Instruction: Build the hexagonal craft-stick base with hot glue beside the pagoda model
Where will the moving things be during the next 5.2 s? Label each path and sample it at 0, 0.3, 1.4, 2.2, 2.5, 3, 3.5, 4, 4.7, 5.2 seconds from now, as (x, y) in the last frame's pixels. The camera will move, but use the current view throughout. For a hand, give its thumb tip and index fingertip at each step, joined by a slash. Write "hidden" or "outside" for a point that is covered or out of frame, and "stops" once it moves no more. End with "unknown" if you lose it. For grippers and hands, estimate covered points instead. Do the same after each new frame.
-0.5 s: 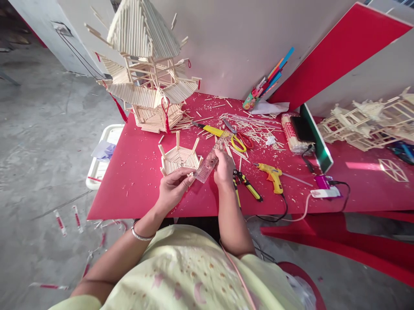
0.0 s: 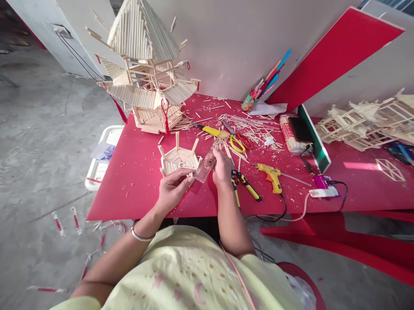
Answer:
clear plastic ruler: (211, 158) (211, 157) (210, 155) (210, 154) (209, 154) (208, 154) (204, 152) stops
hexagonal craft-stick base: (179, 164) (179, 164) (178, 164) (177, 164) (177, 164) (178, 164) (178, 165) (179, 164) (179, 156) (179, 154)
left hand: (193, 179)/(194, 172) (193, 179)/(193, 172) (176, 177)/(177, 173) (177, 178)/(176, 173) (177, 178)/(177, 174) (178, 178)/(178, 176) (175, 181)/(176, 180) (176, 180)/(176, 181) (167, 170)/(179, 168) (172, 171)/(179, 179)
right hand: (215, 148)/(212, 158) (215, 148)/(212, 158) (213, 145)/(211, 154) (213, 143)/(212, 154) (212, 143)/(211, 154) (209, 147)/(210, 151) (193, 178)/(191, 170) (188, 173)/(185, 172) (192, 167)/(185, 161) (192, 166)/(184, 169)

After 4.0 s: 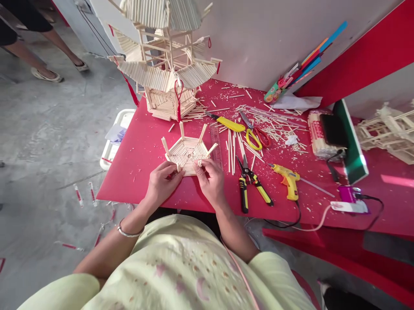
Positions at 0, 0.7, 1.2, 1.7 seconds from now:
hexagonal craft-stick base: (188, 155) (188, 146) (189, 144) (189, 142)
left hand: (183, 171)/(183, 172) (174, 160)/(187, 159) (180, 162)/(187, 171) (181, 163)/(188, 171)
right hand: (196, 166)/(194, 164) (202, 161)/(194, 153) (202, 160)/(193, 162) (201, 163)/(192, 160)

